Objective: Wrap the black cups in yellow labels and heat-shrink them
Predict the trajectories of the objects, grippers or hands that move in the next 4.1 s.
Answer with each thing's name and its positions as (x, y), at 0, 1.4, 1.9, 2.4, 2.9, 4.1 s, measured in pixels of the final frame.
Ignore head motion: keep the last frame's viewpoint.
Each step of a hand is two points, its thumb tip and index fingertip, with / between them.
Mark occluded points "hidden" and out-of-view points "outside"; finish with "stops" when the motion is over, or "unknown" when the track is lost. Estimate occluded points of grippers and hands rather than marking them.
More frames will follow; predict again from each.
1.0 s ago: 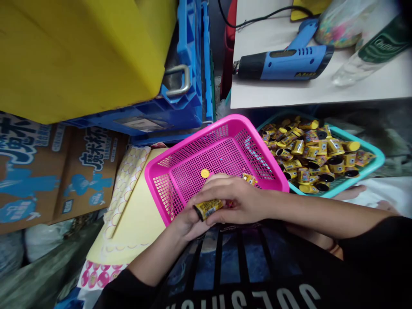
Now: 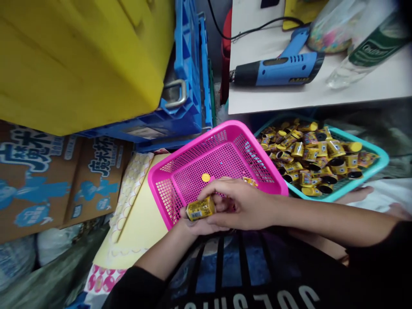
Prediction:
black cup in yellow label sleeve: (200, 209) (201, 197) (199, 196) (198, 204) (200, 214) hidden
right hand: (207, 224)/(197, 199) (207, 206)/(198, 191) (199, 205)/(193, 193) (199, 213)/(191, 202) (196, 223)/(186, 211) (256, 147)/(255, 145)

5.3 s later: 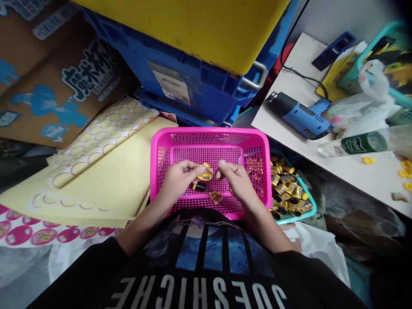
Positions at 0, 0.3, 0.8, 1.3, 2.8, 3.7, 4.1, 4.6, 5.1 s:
black cup with yellow lid: (200, 186) (200, 186) (200, 186) (200, 186) (200, 186) (199, 186) (204, 170) (197, 174) (198, 171)
yellow printed label sleeve: (236, 189) (235, 189) (232, 185) (212, 173) (211, 175) (194, 161) (194, 152) (209, 158) (208, 149)
yellow printed label sleeve: (205, 173) (189, 174) hidden hidden hidden (187, 174) hidden hidden hidden
left hand: (203, 169)/(200, 171) (193, 173)/(190, 163) (207, 172)/(210, 172) (213, 177)/(209, 163) (201, 174)/(204, 173) (190, 160)/(191, 163) (187, 152)/(193, 153) (204, 160)/(204, 162) (206, 154)/(206, 151)
right hand: (218, 164)/(218, 177) (234, 191)/(238, 184) (228, 187)/(234, 184) (221, 174)/(223, 178) (210, 171)/(211, 174) (200, 182)/(200, 176) (200, 179)/(207, 162) (222, 170)/(228, 162) (217, 149)/(223, 153)

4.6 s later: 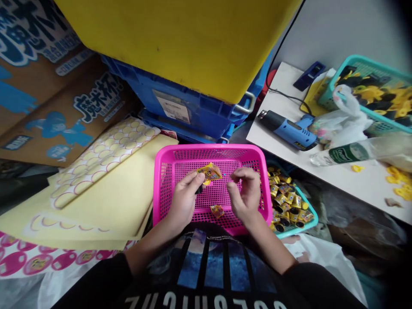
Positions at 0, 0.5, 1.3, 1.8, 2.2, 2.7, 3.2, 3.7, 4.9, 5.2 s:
black cup with yellow lid: (199, 188) (200, 185) (202, 180) (203, 184) (205, 187) (205, 191) (203, 185) (206, 185) (211, 209) (212, 212)
yellow printed label sleeve: (210, 173) (209, 164) (222, 164) (216, 174) (220, 177) (220, 180) (221, 181) (222, 186) (232, 213) (234, 217)
left hand: (206, 174)/(205, 176) (207, 168)/(207, 166) (204, 178)/(201, 167) (210, 186)/(209, 172) (215, 193)/(212, 180) (214, 191)/(209, 184) (215, 188)/(209, 180) (215, 189)/(213, 178) (218, 222)/(219, 216) (222, 226)/(222, 221)
right hand: (223, 184)/(228, 176) (217, 164)/(223, 168) (224, 163)/(223, 169) (219, 172)/(215, 176) (219, 183)/(216, 183) (218, 194)/(215, 191) (220, 193)/(216, 189) (219, 193)/(214, 190) (228, 216)/(227, 210) (230, 219)/(230, 215)

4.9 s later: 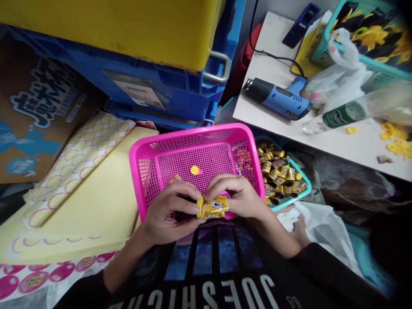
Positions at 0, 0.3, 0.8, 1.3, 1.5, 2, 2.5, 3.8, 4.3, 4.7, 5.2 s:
black cup with yellow lid: (191, 207) (191, 211) (192, 209) (192, 206) (191, 209) (188, 207) (190, 204) (190, 187) (185, 189) stops
yellow printed label sleeve: (214, 207) (216, 212) (217, 211) (219, 211) (219, 211) (214, 210) (216, 207) (200, 175) (205, 181) stops
left hand: (202, 218)/(198, 214) (204, 222)/(201, 220) (199, 217)/(201, 217) (202, 216)/(201, 204) (204, 221)/(200, 207) (199, 215)/(198, 210) (199, 213)/(201, 203) (190, 175)/(194, 172) (199, 191)/(196, 181) (201, 195)/(197, 182) (201, 194)/(196, 183)
right hand: (211, 211)/(208, 206) (212, 215)/(212, 210) (212, 208)/(212, 204) (206, 209)/(210, 203) (207, 210)/(214, 205) (205, 206)/(209, 205) (210, 203)/(211, 203) (203, 193)/(205, 178) (203, 193)/(200, 189) (202, 196)/(202, 195) (201, 195)/(199, 191)

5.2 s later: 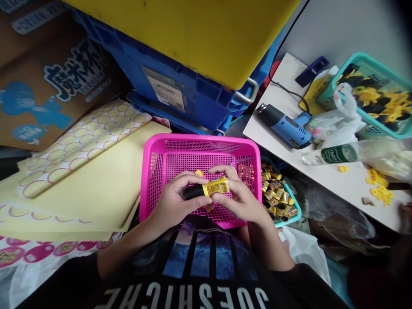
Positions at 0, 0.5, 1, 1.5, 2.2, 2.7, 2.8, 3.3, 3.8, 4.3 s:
black cup with yellow lid: (196, 191) (197, 191) (192, 186) (196, 189) (189, 190) (188, 186) (188, 187) (182, 193) (190, 198) (192, 201)
yellow printed label sleeve: (218, 186) (218, 185) (213, 184) (212, 180) (202, 181) (208, 190) (206, 192) (206, 199) (212, 205) (215, 209)
left hand: (210, 197)/(207, 185) (211, 197)/(205, 185) (207, 189)/(203, 181) (203, 181)/(204, 179) (193, 181)/(196, 176) (196, 190)/(195, 180) (197, 192)/(195, 181) (194, 201)/(189, 188) (200, 208)/(198, 197) (201, 210)/(202, 198)
right hand: (211, 198)/(209, 193) (216, 195)/(211, 196) (207, 201)/(206, 190) (208, 195)/(209, 189) (200, 194)/(198, 185) (206, 191)/(205, 190) (208, 196)/(204, 193) (215, 200)/(221, 190) (204, 200)/(206, 197) (205, 203)/(209, 201)

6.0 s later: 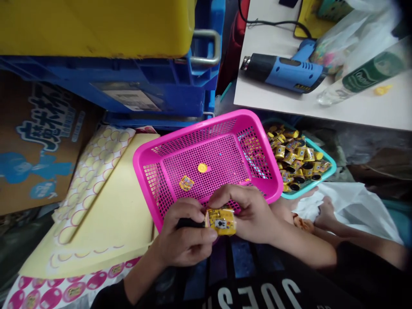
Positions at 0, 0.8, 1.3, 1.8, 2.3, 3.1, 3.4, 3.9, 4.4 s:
black cup with yellow lid: (192, 223) (183, 192) (192, 203) (196, 204) (206, 200) (204, 189) (202, 184) (202, 185) (206, 187)
yellow printed label sleeve: (221, 221) (214, 194) (211, 198) (208, 186) (222, 185) (228, 187) (227, 170) (217, 172) (222, 174)
left hand: (209, 234)/(209, 238) (185, 189)/(193, 185) (204, 204)/(205, 209) (206, 190)/(209, 202) (216, 190)/(218, 205) (220, 186)/(225, 195) (206, 188)/(205, 168) (209, 192)/(202, 177) (214, 191)/(211, 173)
right hand: (210, 220)/(213, 214) (206, 193)/(197, 179) (208, 194)/(198, 182) (211, 179)/(216, 188) (228, 176)/(225, 180) (235, 183)/(237, 187) (231, 166)/(228, 176) (219, 171)/(216, 177) (220, 185)/(215, 179)

